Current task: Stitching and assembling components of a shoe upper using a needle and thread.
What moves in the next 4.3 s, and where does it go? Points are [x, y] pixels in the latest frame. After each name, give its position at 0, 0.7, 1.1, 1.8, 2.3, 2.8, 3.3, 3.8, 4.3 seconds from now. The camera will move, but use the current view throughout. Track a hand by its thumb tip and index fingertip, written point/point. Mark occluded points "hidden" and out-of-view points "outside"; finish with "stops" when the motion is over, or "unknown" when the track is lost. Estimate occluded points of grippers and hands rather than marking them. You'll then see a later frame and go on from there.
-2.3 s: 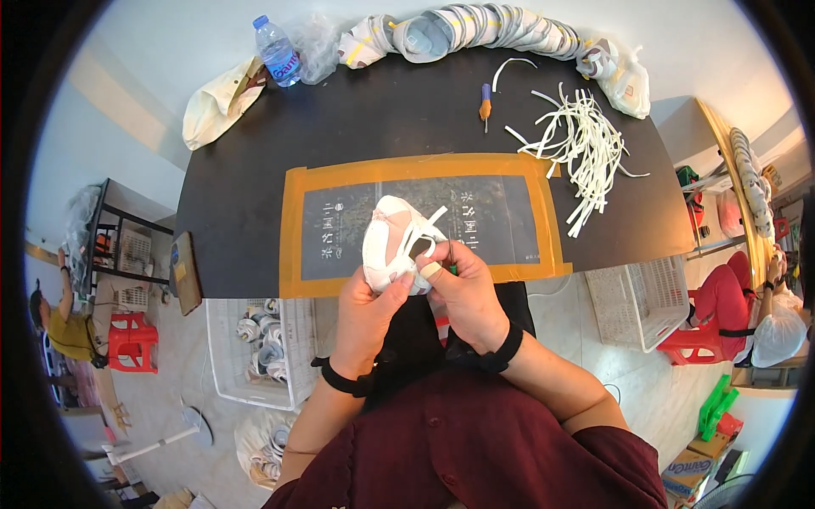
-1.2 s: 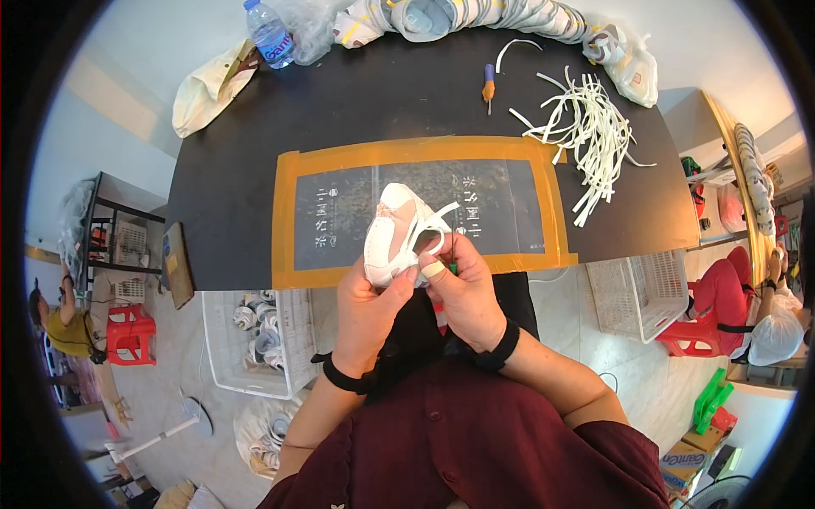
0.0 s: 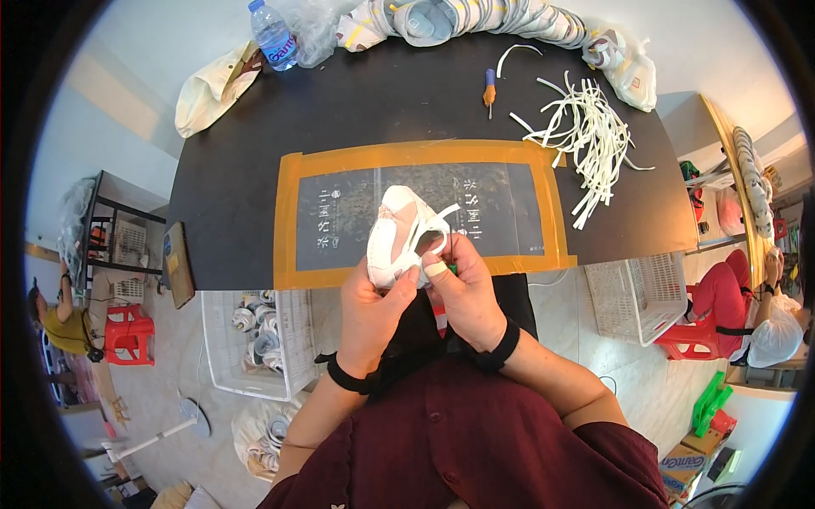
white and pink shoe upper with lace: [402, 234] [403, 234] [388, 219] [392, 218] [391, 217] [398, 215] [390, 208] [368, 204] [378, 199]
green-handled hook needle: [452, 268] [452, 266] [423, 261] [421, 253] [420, 252] hidden hidden hidden hidden
left hand: [414, 272]/[409, 252] [414, 267]/[409, 250] [397, 253]/[393, 235] [400, 252]/[395, 237] [402, 250]/[394, 237] [399, 251]/[393, 245] [393, 247]/[388, 236] [377, 234]/[370, 224] [380, 238]/[380, 233]
right hand: [426, 255]/[427, 255] [426, 250]/[429, 255] [436, 278]/[436, 269] [432, 266]/[429, 260] [431, 267]/[431, 256] [429, 267]/[424, 256] [408, 259]/[410, 253] [400, 249]/[399, 236] [392, 245]/[388, 233]

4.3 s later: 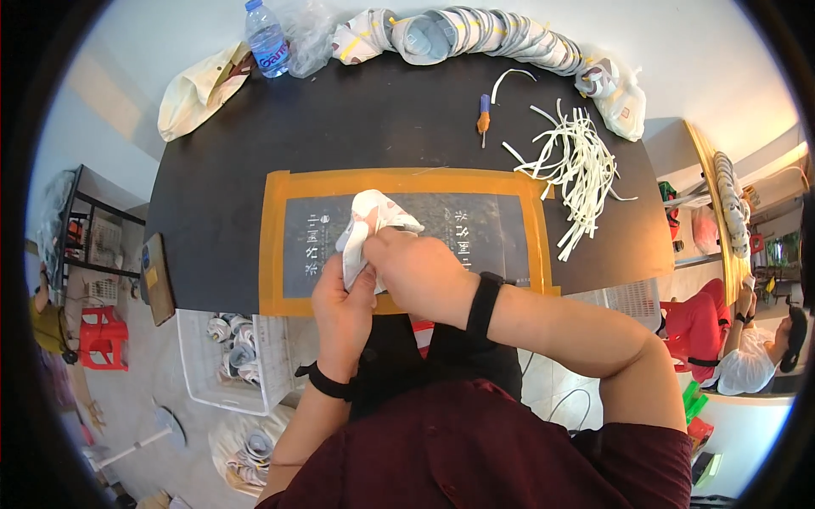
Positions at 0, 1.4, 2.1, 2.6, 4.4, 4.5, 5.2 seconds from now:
white and pink shoe upper with lace: [368, 225] [379, 264] [369, 253] [376, 251] [387, 248] [379, 245] [394, 295]
green-handled hook needle: hidden [428, 286] [430, 288] [431, 306] hidden hidden [446, 304]
left hand: [370, 266]/[369, 261] [389, 286]/[383, 267] [370, 274]/[365, 253] [362, 259]/[356, 243] [401, 282]/[376, 223] [391, 278]/[374, 224] [382, 301]/[386, 255]
right hand: [381, 273]/[378, 261] [410, 296]/[395, 282] [417, 298]/[416, 292] [421, 311]/[417, 300] [445, 245]/[438, 238] [439, 250]/[432, 242] [418, 308]/[418, 293]

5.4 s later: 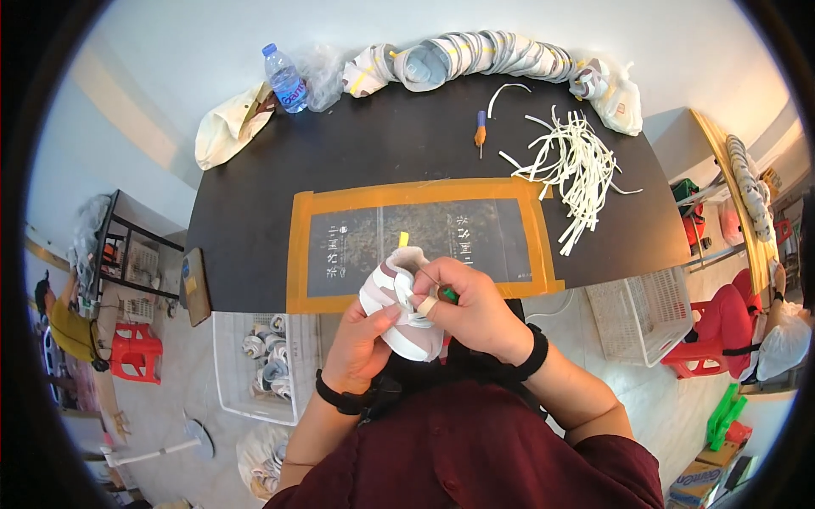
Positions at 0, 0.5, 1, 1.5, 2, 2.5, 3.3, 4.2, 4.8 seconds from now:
white and pink shoe upper with lace: [400, 303] [400, 308] [395, 302] [389, 298] [390, 296] [366, 258] [377, 256] [356, 248] [368, 244]
green-handled hook needle: [446, 293] [453, 297] [446, 302] [441, 302] [440, 299] [410, 281] [410, 272] hidden hidden
left hand: [393, 309]/[398, 272] [395, 307]/[399, 275] [401, 311]/[398, 280] [397, 310]/[391, 277] [398, 312]/[394, 282] [384, 275]/[379, 256] [392, 272]/[391, 256] [376, 259]/[374, 241] [380, 260]/[378, 244]
right hand: [416, 302]/[419, 294] [425, 304]/[424, 300] [424, 311]/[426, 307] [417, 314]/[419, 308] [415, 308]/[418, 304] [422, 295]/[418, 296] [424, 284]/[416, 279] [388, 269]/[387, 256] [389, 256]/[391, 257]

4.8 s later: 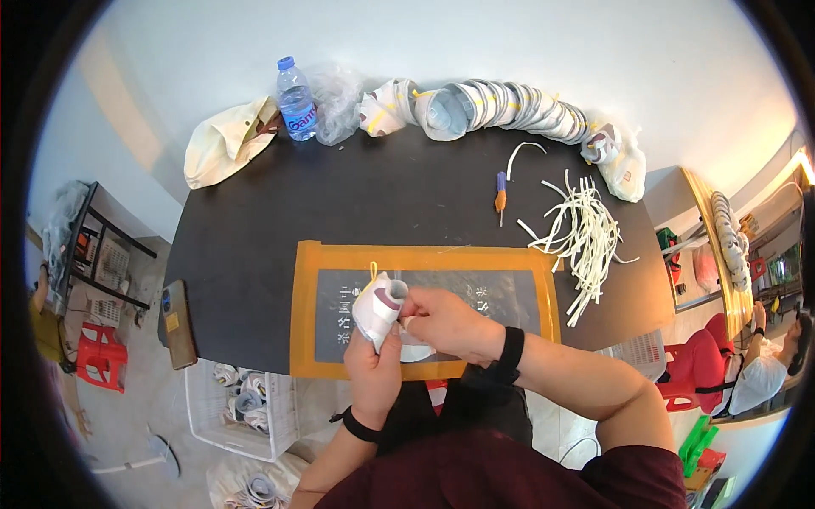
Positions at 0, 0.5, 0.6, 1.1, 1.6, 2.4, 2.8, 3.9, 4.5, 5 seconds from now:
white and pink shoe upper with lace: [381, 310] [377, 319] [382, 322] [402, 353] [396, 350] [390, 376] [407, 363] [420, 360] [386, 329] [406, 339]
green-handled hook needle: hidden hidden [475, 332] [432, 331] [408, 325] hidden hidden hidden [449, 395] hidden
left hand: [394, 329]/[391, 311] [390, 330]/[389, 312] [384, 335]/[383, 312] [398, 351]/[394, 315] [391, 358]/[385, 324] [332, 370]/[365, 347] [353, 349]/[393, 331] [390, 359]/[399, 341] [396, 368]/[385, 345] [390, 374]/[409, 353]
right hand: [404, 326]/[406, 326] [427, 350]/[426, 335] [445, 338]/[436, 324] [416, 350]/[406, 341] [409, 336]/[400, 327] [452, 405]/[449, 382] [443, 365]/[437, 346] [447, 325]/[440, 310] [454, 392]/[445, 372] [422, 382]/[418, 371]

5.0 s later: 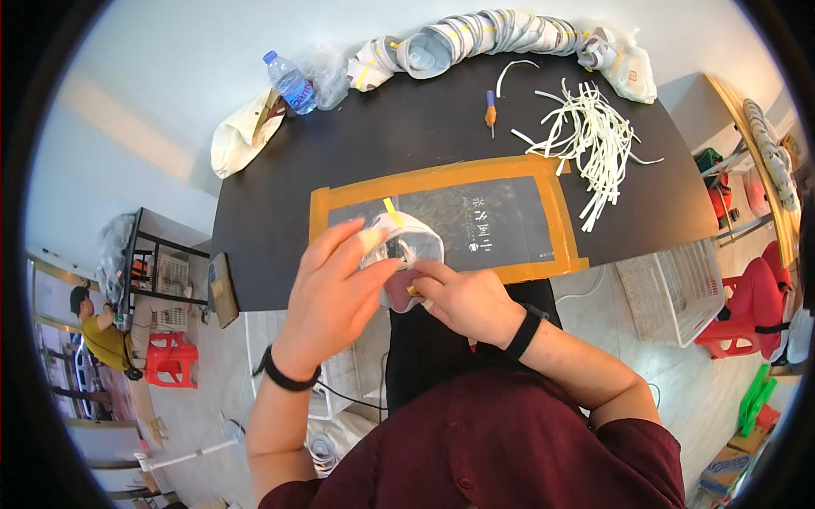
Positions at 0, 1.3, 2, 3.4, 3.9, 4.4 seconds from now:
white and pink shoe upper with lace: [407, 258] [400, 278] [402, 276] stops
left hand: [378, 284]/[391, 259] [394, 270]/[396, 260] [399, 262]/[389, 258] [394, 259]/[392, 255] [388, 259]/[385, 253] [397, 259]/[396, 248]
right hand: [429, 301]/[423, 289] [409, 310]/[413, 284] [408, 310]/[408, 275] [402, 311]/[408, 282] stops

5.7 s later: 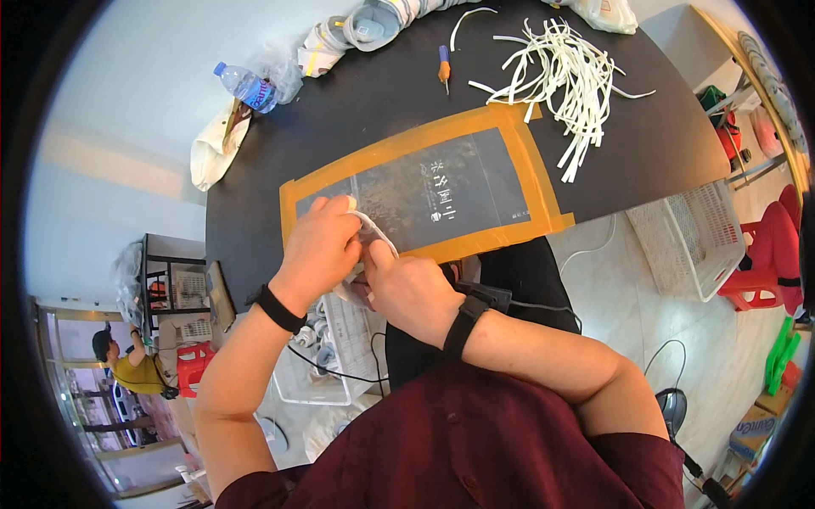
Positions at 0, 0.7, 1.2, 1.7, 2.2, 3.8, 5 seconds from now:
left hand: [352, 240]/[351, 237] [369, 238]/[359, 231] [350, 237]/[348, 236] [350, 236]/[346, 236] [352, 237]/[347, 235] [353, 260]/[341, 258] [345, 260]/[343, 257]
right hand: [370, 290]/[381, 265] [380, 286]/[380, 249] [370, 287]/[378, 258] [369, 283]/[370, 244] [367, 285]/[373, 252] [402, 284]/[386, 262] [394, 286]/[368, 258]

